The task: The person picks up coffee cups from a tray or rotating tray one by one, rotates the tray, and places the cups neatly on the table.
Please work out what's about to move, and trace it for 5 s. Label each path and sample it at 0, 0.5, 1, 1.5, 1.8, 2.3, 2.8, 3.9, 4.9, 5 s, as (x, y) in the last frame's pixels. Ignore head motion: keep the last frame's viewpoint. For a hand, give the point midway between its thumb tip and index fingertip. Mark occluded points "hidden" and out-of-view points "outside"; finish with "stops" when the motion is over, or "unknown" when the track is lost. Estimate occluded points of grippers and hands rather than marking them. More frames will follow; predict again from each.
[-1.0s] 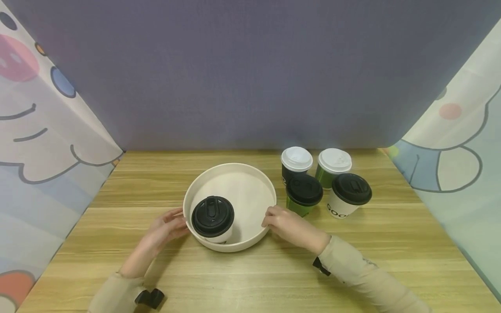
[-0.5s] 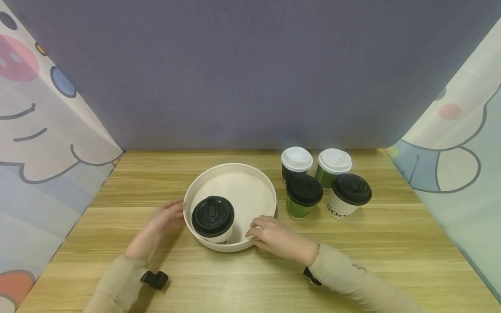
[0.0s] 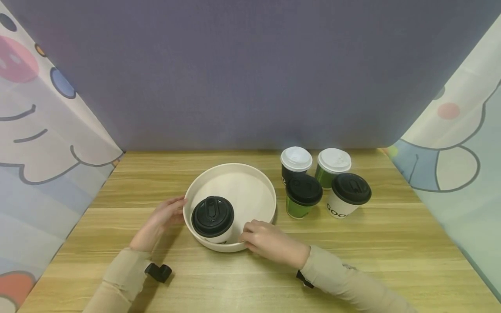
white coffee cup with black lid: (213, 222) (213, 222) (220, 223) (228, 222) (231, 221) stops
left hand: (182, 201) (183, 201) (181, 207) (181, 215) (183, 218) stops
right hand: (241, 248) (242, 247) (250, 243) (259, 237) (263, 234) (264, 232) (263, 221) (241, 206) (215, 223) (215, 225)

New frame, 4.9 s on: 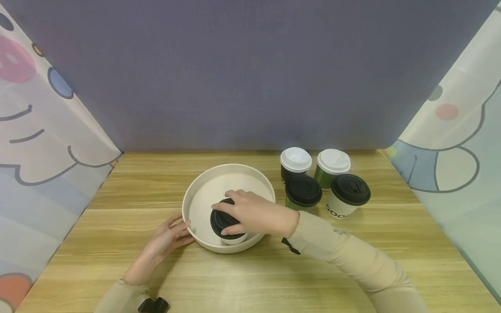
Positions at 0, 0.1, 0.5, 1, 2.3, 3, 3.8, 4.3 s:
white coffee cup with black lid: (231, 223) (231, 223) (231, 223) (230, 223) (252, 203) (277, 207) (296, 229) (305, 234)
right hand: (215, 224) (214, 226) (215, 230) (215, 230) (241, 207) (270, 212) (291, 236) (298, 243)

